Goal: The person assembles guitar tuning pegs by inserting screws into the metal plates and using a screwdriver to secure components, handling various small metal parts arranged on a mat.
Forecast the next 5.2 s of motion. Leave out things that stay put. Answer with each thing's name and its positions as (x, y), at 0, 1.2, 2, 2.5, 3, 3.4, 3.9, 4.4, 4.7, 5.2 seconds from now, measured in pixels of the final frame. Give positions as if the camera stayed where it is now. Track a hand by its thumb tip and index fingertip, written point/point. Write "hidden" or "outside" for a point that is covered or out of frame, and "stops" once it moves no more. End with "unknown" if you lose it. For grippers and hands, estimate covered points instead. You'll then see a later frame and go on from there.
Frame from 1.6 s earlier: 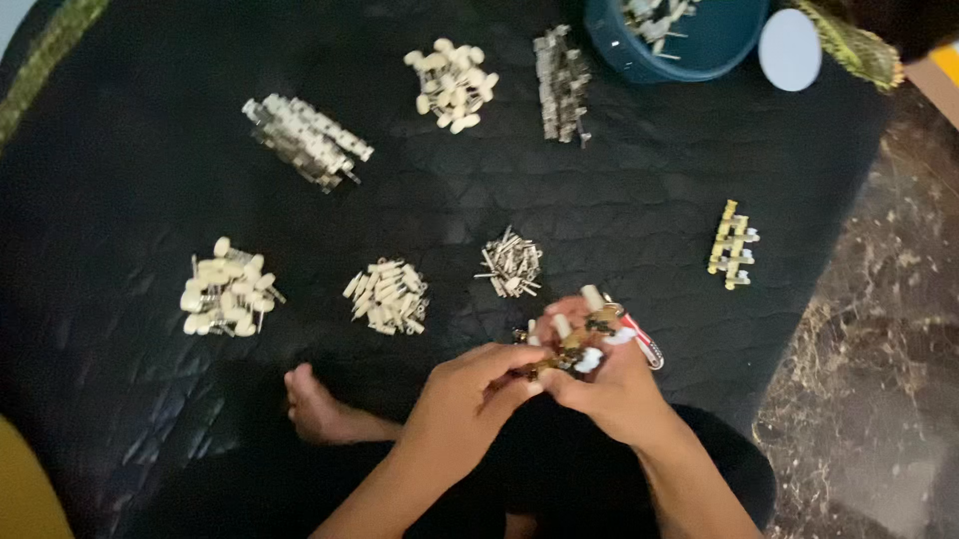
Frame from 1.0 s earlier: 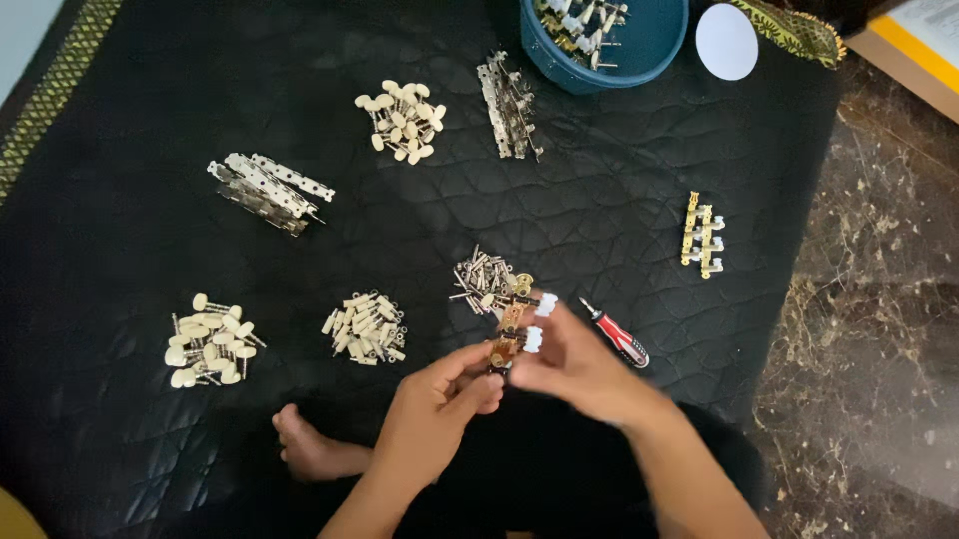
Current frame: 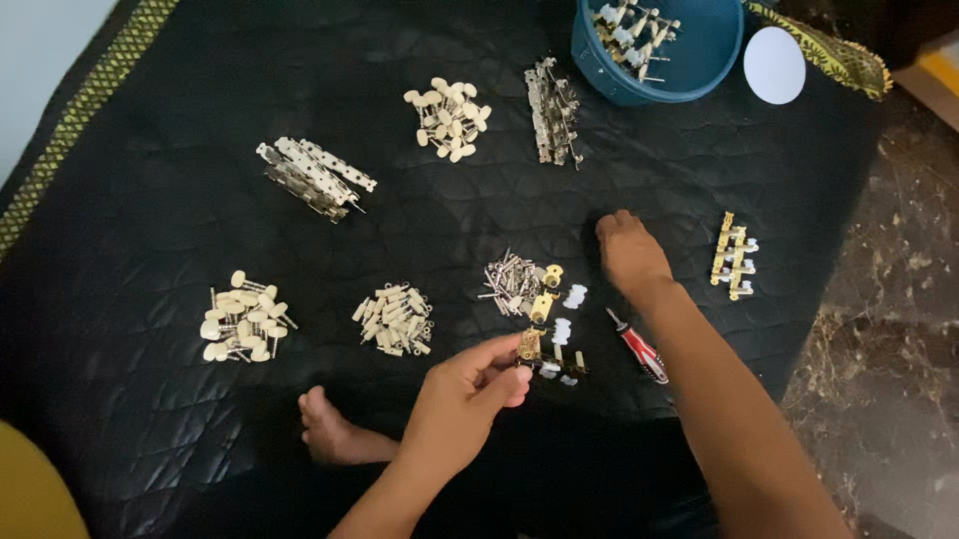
gold tuning peg strip with white knobs: (544, 311) (552, 318) (555, 323) (559, 326) (556, 323) (555, 321) (565, 327) (565, 325) (559, 323) (556, 322)
left hand: (522, 374)/(523, 337) (531, 382)/(542, 344) (534, 381)/(542, 344) (532, 382)/(541, 344) (537, 383)/(543, 345) (536, 381)/(546, 346) (538, 386)/(543, 349) stops
right hand: (608, 238)/(603, 238) (561, 376)/(554, 368) (552, 374)/(546, 375) (549, 375)/(543, 375) (553, 384)/(544, 364) (553, 376)/(549, 361) (554, 377)/(553, 369) stops

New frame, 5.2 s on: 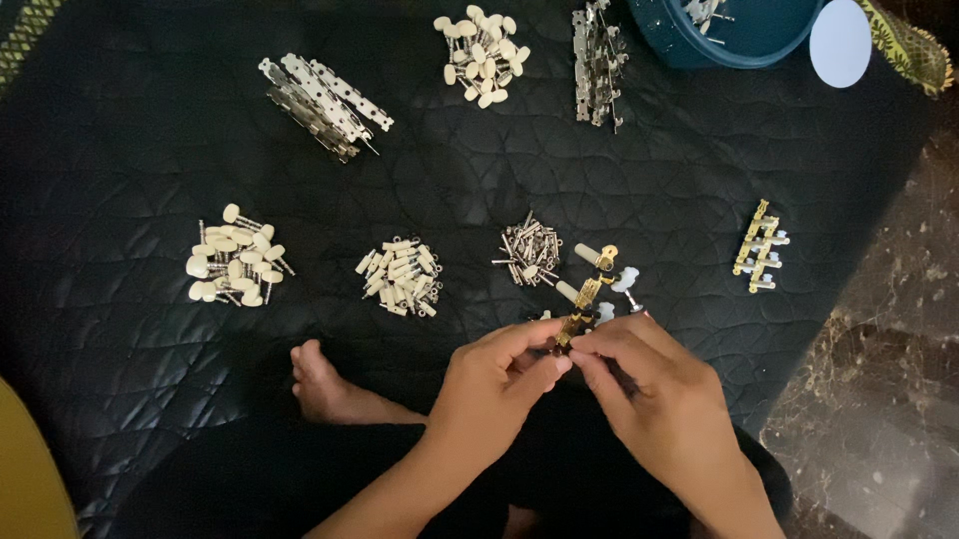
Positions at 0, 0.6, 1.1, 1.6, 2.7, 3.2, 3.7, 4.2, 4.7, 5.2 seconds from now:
gold tuning peg strip with white knobs: (587, 295) (584, 293) (584, 293) (585, 294) (569, 279) (568, 280) (570, 282) (570, 285) (569, 285) (574, 292)
screwdriver with American flag handle: (641, 311) (641, 311) (641, 311) (641, 311) (640, 320) (694, 397) (628, 405) (619, 401) (625, 403) (628, 401)
left hand: (562, 363)/(571, 325) (559, 362)/(568, 320) (559, 365)/(569, 325) (560, 364)/(567, 324) (551, 347)/(547, 312) (546, 352)/(553, 314) (547, 355)/(552, 315) (547, 356)/(554, 318) (545, 355)/(555, 317) (551, 364)/(562, 327)
right hand: (581, 359)/(576, 347) (581, 353)/(574, 338) (580, 350)/(572, 345) (585, 349)/(569, 337) (636, 348)/(650, 323) (694, 435)/(715, 389) (639, 433)/(651, 404) (635, 430)/(642, 402) (641, 433)/(648, 399) (642, 432)/(652, 397)

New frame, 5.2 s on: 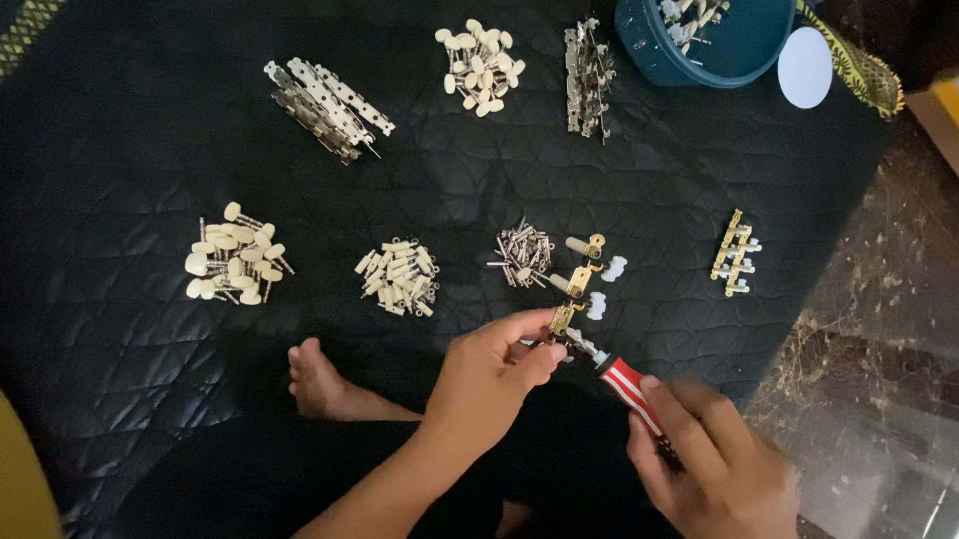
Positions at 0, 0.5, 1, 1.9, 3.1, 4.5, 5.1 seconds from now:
gold tuning peg strip with white knobs: (577, 284) (580, 285) (580, 283) (580, 283) (586, 288) (585, 299) (539, 264)
screwdriver with American flag handle: (628, 385) (632, 381) (634, 395) (632, 393) (639, 388) (626, 398) (593, 346)
left hand: (556, 351)/(565, 318) (559, 352)/(562, 319) (559, 351)/(568, 318) (560, 351)/(564, 316) (563, 354)/(568, 319) (553, 350)/(557, 316) (515, 312)/(517, 275)
right hand: (640, 414)/(651, 381) (639, 413)/(651, 377) (647, 421)/(654, 393) (646, 422)/(652, 392) (648, 419)/(659, 385) (633, 441)/(654, 396) (600, 393)/(634, 349)

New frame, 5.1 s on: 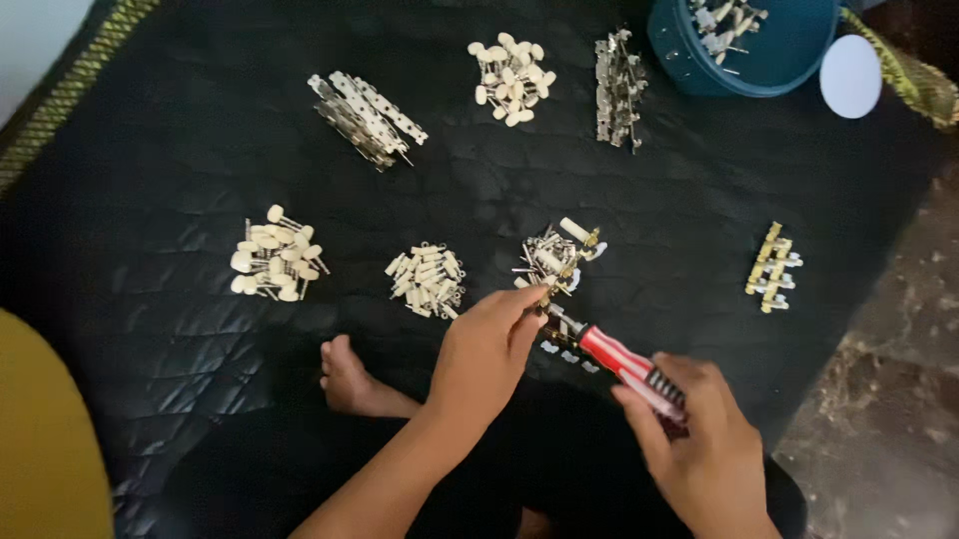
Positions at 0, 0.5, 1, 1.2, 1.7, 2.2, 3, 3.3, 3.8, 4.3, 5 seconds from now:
gold tuning peg strip with white knobs: (563, 273) (573, 270) (557, 273) (551, 276) (569, 277) (554, 265) (558, 267) (553, 263) (553, 264) (549, 262) (546, 257)
screwdriver with American flag handle: (616, 356) (609, 351) (601, 355) (575, 351) (621, 351) (606, 344) (600, 346) (599, 342) (599, 337) (596, 342) (580, 343)
left hand: (538, 319)/(542, 283) (542, 319)/(549, 288) (534, 316)/(537, 285) (515, 324)/(519, 296) (548, 322)/(549, 296) (532, 314)/(532, 283) (538, 316)/(540, 284) (531, 310)/(533, 280) (531, 310)/(535, 282) (529, 310)/(533, 279) (525, 304)/(527, 270)
right hand: (622, 404)/(659, 361) (621, 376)/(645, 330) (605, 395)/(629, 357) (586, 384)/(605, 344) (632, 385)/(644, 348) (606, 384)/(648, 326) (622, 377)/(630, 352) (608, 380)/(627, 344) (622, 359)/(634, 316) (604, 382)/(626, 345) (577, 388)/(610, 344)

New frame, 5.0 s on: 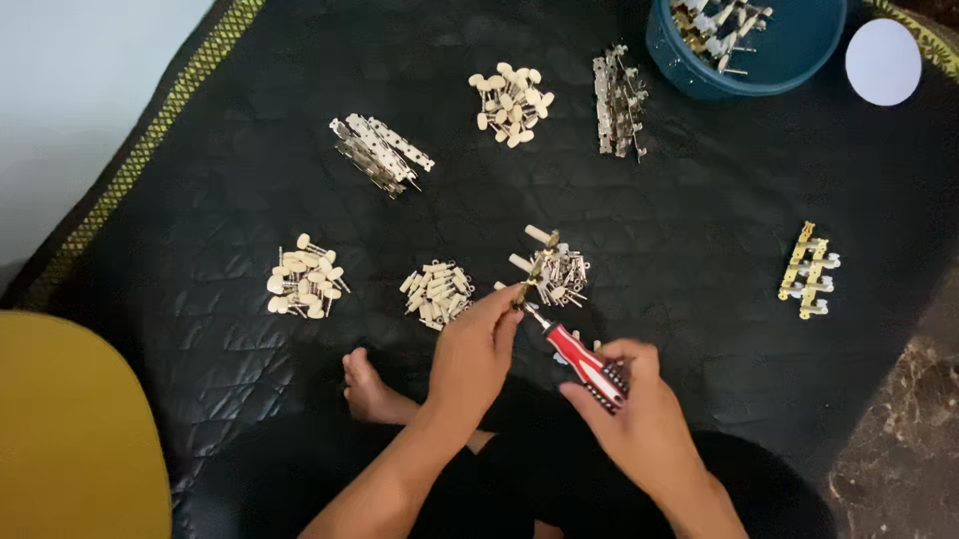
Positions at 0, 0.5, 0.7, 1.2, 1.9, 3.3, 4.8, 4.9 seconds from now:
screwdriver with American flag handle: (574, 353) (574, 352) (570, 351) (557, 351) (552, 356) (545, 339) (558, 358) (556, 351)
left hand: (516, 316)/(518, 283) (514, 316)/(522, 289) (514, 316)/(522, 283) (502, 288)/(515, 290) (505, 298)/(530, 277) (499, 306)/(519, 275) (510, 325)/(532, 289) (508, 321)/(524, 285)
right hand: (570, 398)/(605, 354) (575, 388)/(594, 357) (569, 378)/(582, 358) (555, 379)/(570, 347) (548, 378)/(560, 345) (556, 366)/(554, 342) (545, 362)/(547, 352) (540, 358)/(551, 331)

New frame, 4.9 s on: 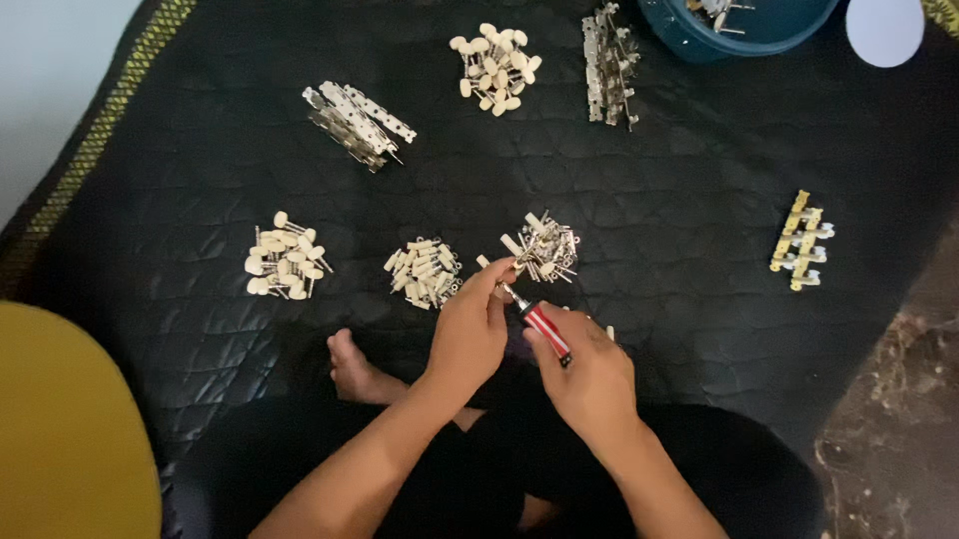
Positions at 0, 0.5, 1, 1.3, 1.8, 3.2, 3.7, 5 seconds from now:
gold tuning peg strip with white knobs: (521, 259) (516, 257) (523, 267) (520, 280) (539, 255) (703, 191) (790, 210) (781, 216)
screwdriver with American flag handle: (544, 328) (541, 333) (534, 330) (538, 346) (570, 329) (646, 276) stops
left hand: (494, 299)/(511, 261) (490, 298)/(510, 261) (496, 308)/(515, 270) (495, 316)/(509, 280) (510, 289)/(527, 258) (527, 278)/(515, 235) (539, 288)/(538, 259) (377, 204)/(375, 173)
right hand: (528, 335)/(538, 307) (535, 346)/(544, 320) (531, 346)/(541, 320) (527, 350)/(531, 337) (556, 332)/(550, 329) (719, 210)/(735, 198) (764, 243)/(766, 237) (577, 340)/(589, 324)

